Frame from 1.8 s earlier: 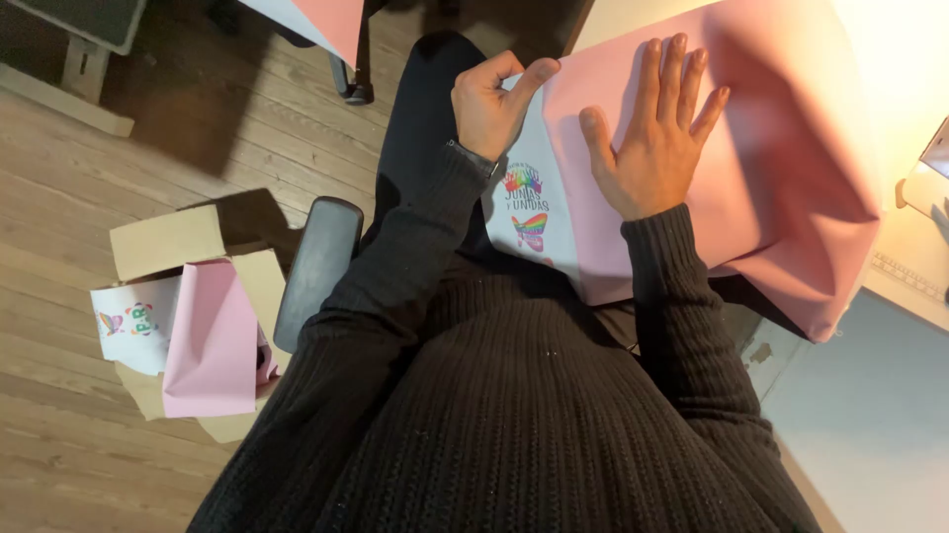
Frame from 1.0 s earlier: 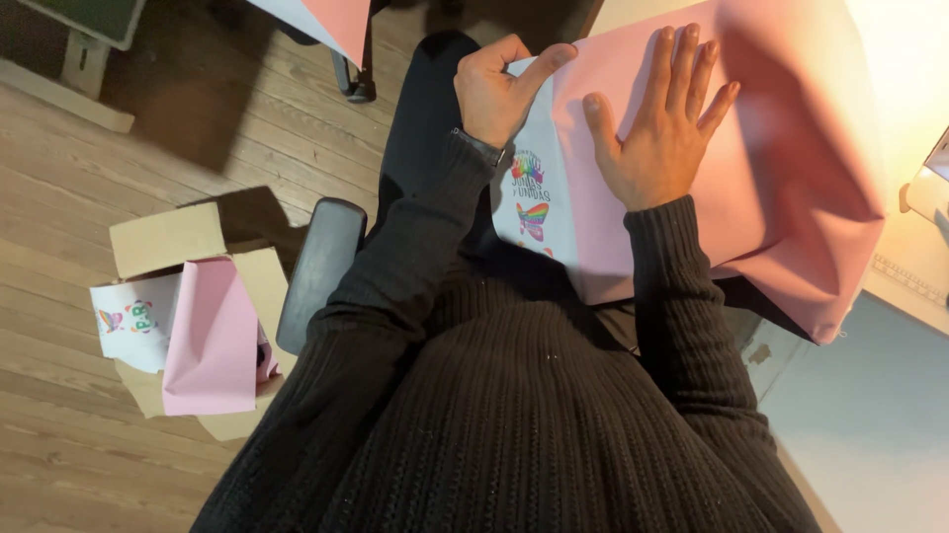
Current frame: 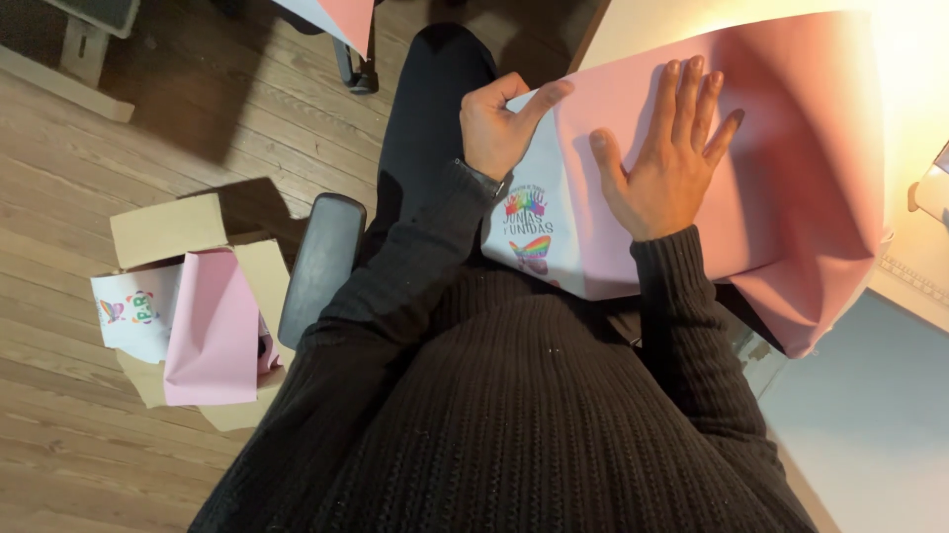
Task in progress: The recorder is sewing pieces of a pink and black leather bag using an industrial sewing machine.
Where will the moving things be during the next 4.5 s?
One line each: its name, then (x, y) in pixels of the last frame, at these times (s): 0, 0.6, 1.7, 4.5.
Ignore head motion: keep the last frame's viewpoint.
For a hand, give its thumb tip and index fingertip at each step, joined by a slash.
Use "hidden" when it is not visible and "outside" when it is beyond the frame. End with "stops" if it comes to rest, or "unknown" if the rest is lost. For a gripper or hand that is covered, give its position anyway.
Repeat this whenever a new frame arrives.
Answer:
pink, white and black leather bag: (700, 185) (693, 182) (708, 172) (857, 228)
left hand: (561, 92)/(537, 116) (568, 81)/(539, 107) (592, 29)/(564, 59) outside
right hand: (595, 133)/(678, 67) (597, 120)/(678, 58) (610, 84)/(693, 30) (638, 198)/(777, 145)

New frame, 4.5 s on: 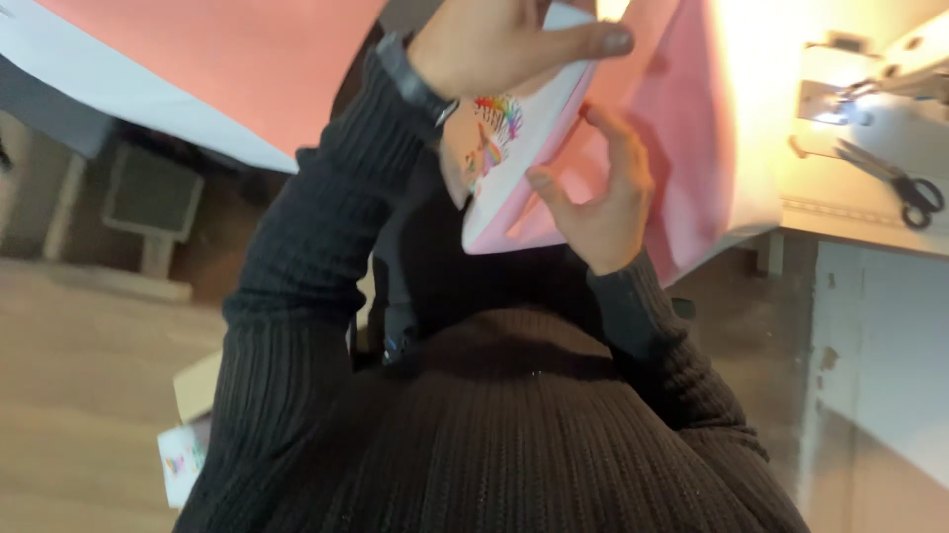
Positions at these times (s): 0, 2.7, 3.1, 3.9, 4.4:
pink, white and black leather bag: (638, 133) (846, 494) (806, 422) (720, 406) (719, 393)
left hand: (612, 45)/(605, 18) (683, 309)/(695, 283) (692, 311)/(726, 281) (691, 333)/(681, 281) (729, 359)/(736, 320)

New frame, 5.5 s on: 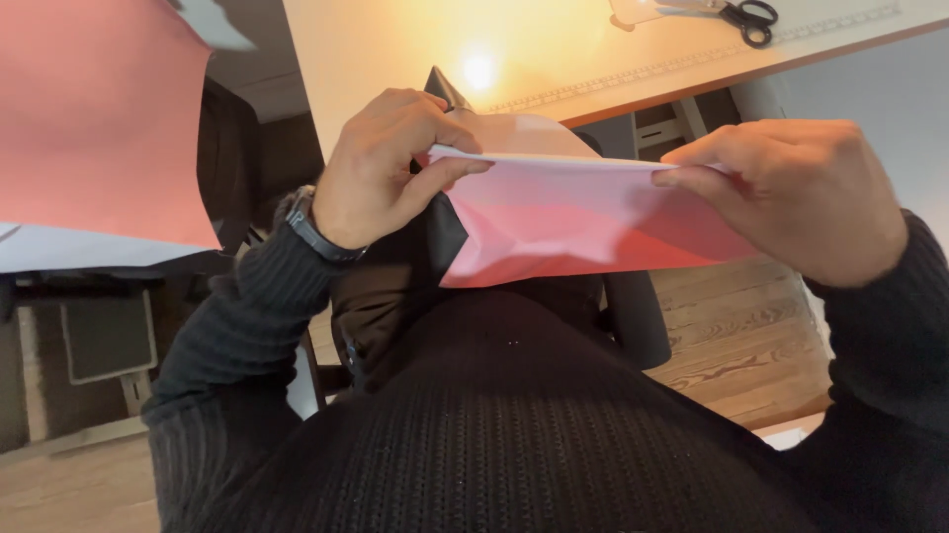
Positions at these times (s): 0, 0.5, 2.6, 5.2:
pink, white and black leather bag: (571, 204) (514, 210) (442, 125) (453, 96)
left hand: (473, 168)/(464, 151) (383, 169)/(366, 154) (505, 24)/(492, 28) (493, 5)/outside
right hand: (671, 176)/(678, 163) (662, 189)/(676, 171) (537, 163)/(527, 171) (565, 157)/(545, 159)

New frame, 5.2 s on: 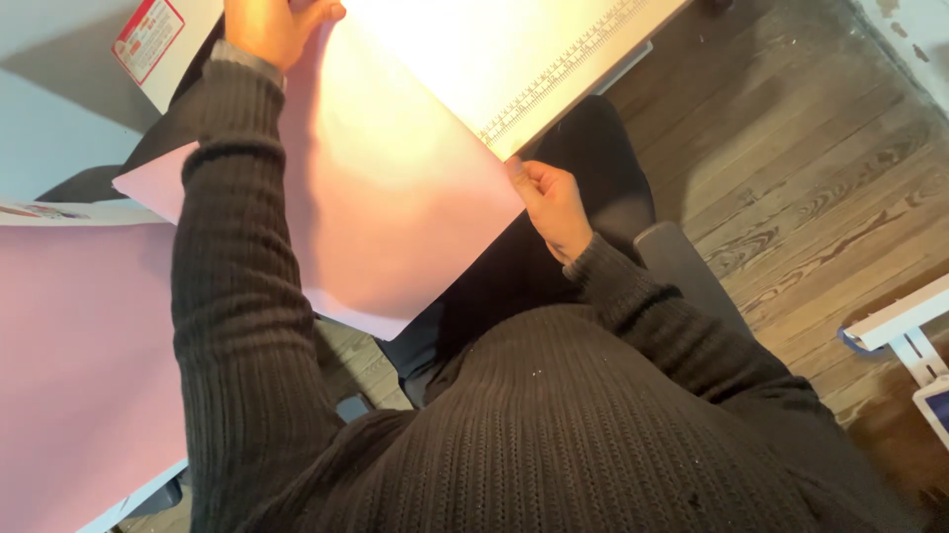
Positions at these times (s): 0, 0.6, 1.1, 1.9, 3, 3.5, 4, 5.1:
pink, white and black leather bag: (348, 163) (319, 150) (307, 147) (306, 166) (335, 226) (349, 229) outside (429, 486)
left hand: (335, 7)/outside (377, 62)/outside (373, 57)/outside (409, 89)/(366, 15) (491, 210)/(441, 124) (408, 200)/(364, 138) outside outside
right hand: (510, 168)/(490, 175) (491, 181)/(488, 183) (482, 185)/(495, 190) (510, 184)/(509, 191) (513, 235)/(519, 246) (444, 157)/(454, 160) (424, 464)/(422, 476) (673, 337)/(655, 326)

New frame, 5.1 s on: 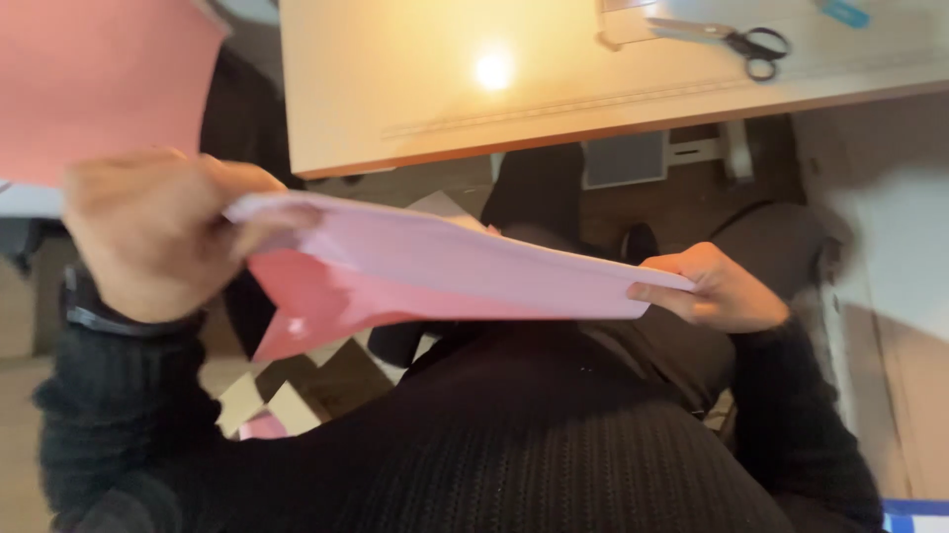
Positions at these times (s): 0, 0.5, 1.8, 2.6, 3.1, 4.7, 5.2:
pink, white and black leather bag: (430, 274) (511, 276) (499, 238) (505, 313) (507, 287) (422, 87) (427, 86)
left hand: (317, 213)/(277, 192) (566, 239)/(516, 198) (409, 76)/(403, 122) (512, 266)/(524, 239) (474, 255)/(466, 232) outside unknown
right hand: (633, 297)/(621, 290) (580, 270)/(578, 208) (583, 249)/(580, 229) (593, 264)/(596, 234) (658, 279)/(655, 245) (529, 186)/(535, 197) (541, 181)/(545, 194)

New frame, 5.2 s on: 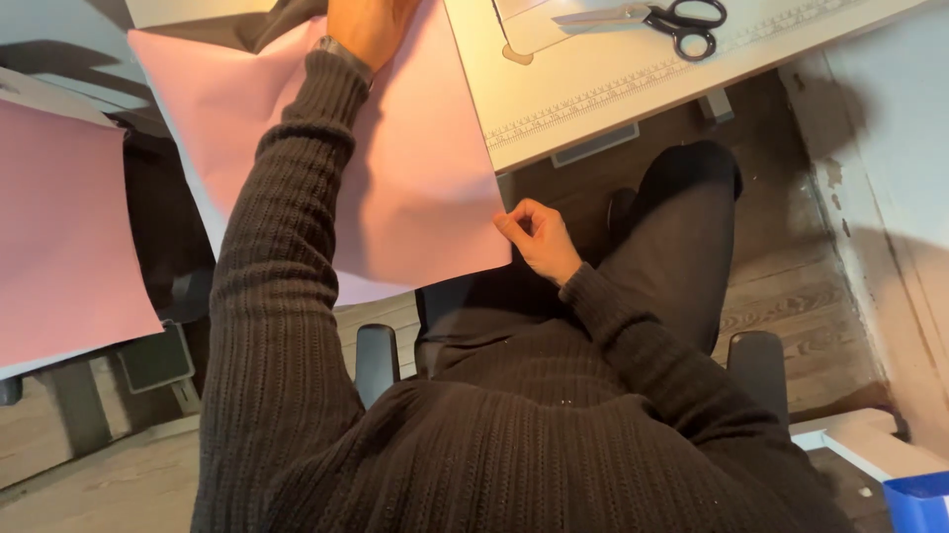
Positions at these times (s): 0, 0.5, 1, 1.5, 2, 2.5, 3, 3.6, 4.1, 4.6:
pink, white and black leather bag: (348, 148) (316, 136) (317, 147) (305, 137) (313, 134) (314, 124) (313, 101) (311, 85) (322, 151) (314, 159)
right hand: (498, 219)/(506, 230) (497, 229)/(505, 239) (501, 229)/(508, 241) (502, 232)/(509, 238) (487, 189)/(485, 202) (478, 187)/(490, 197) (484, 191)/(499, 199) (493, 175)/(493, 186) (614, 121)/(624, 111) (515, 223)/(502, 238)

